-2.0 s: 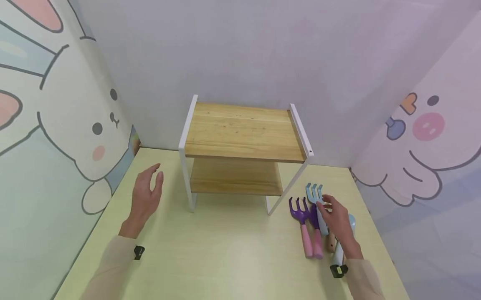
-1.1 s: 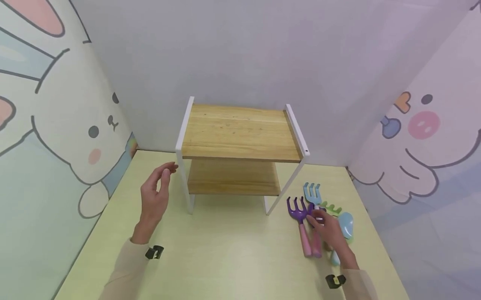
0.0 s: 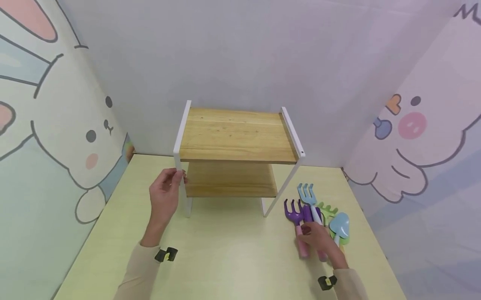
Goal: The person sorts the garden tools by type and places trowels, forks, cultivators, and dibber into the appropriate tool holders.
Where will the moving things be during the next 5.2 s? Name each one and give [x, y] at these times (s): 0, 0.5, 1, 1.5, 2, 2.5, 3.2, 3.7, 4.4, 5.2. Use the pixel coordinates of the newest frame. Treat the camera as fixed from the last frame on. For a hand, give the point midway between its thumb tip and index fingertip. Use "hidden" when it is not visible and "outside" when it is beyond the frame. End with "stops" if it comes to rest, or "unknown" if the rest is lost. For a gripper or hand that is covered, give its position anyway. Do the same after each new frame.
purple hand rake with pink handle: [298, 226] [298, 224] [302, 223] [304, 225] [305, 227] [297, 223] [282, 206] [270, 190] [250, 167] [230, 146]
right hand: [301, 237] [301, 235] [304, 233] [308, 236] [309, 239] [302, 236] [287, 221] [277, 205] [255, 180] [232, 156]

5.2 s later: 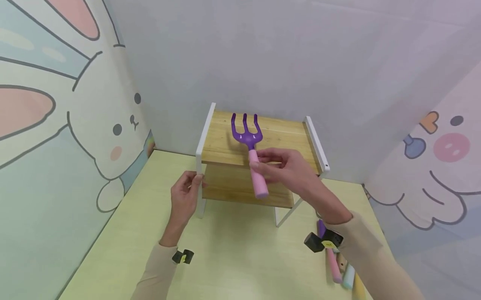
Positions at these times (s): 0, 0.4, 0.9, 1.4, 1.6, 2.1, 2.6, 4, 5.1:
purple hand rake with pink handle: [253, 152] [245, 144] [237, 139] [233, 136] [231, 134] stops
right hand: [254, 162] [245, 152] [236, 145] [230, 142] [227, 140] [227, 139] [234, 145] [267, 172] [290, 204]

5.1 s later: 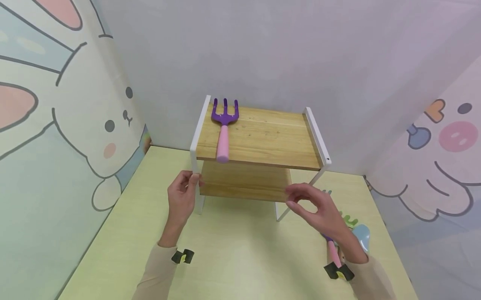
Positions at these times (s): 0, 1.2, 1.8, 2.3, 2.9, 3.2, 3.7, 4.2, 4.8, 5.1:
right hand: [290, 201] [321, 220] [333, 229] [336, 242] [336, 255] [335, 255] [334, 257] [334, 260] [330, 261] [330, 261]

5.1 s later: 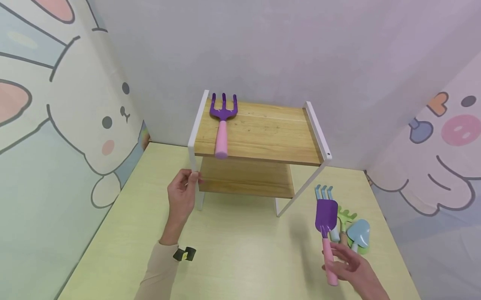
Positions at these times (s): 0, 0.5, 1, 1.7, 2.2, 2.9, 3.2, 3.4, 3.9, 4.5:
purple trowel with pink handle: [325, 239] [322, 237] [313, 232] [296, 219] [287, 208] [276, 193] [270, 186] [268, 182] [262, 174] [251, 167]
right hand: [330, 256] [324, 252] [316, 249] [300, 238] [292, 227] [278, 212] [273, 204] [270, 200] [263, 190] [251, 181]

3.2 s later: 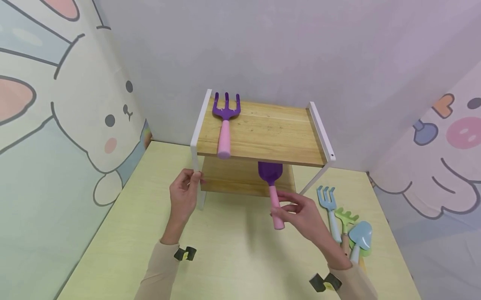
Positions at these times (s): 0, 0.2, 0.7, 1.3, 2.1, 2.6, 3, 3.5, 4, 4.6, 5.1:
purple trowel with pink handle: [272, 187] [270, 183] [264, 174] [254, 167] [238, 168] [233, 167] [229, 167] stops
right hand: [275, 205] [272, 201] [265, 191] [253, 181] [236, 172] [229, 169] [226, 167] [223, 166] [224, 166] [236, 170] [250, 179]

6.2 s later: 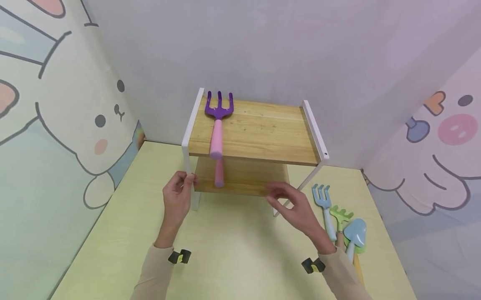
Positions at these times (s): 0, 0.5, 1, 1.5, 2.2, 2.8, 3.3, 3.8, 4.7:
right hand: [269, 196] [282, 202] [296, 207] [307, 206] [318, 207] [325, 211] [328, 216] [330, 221] [328, 223]

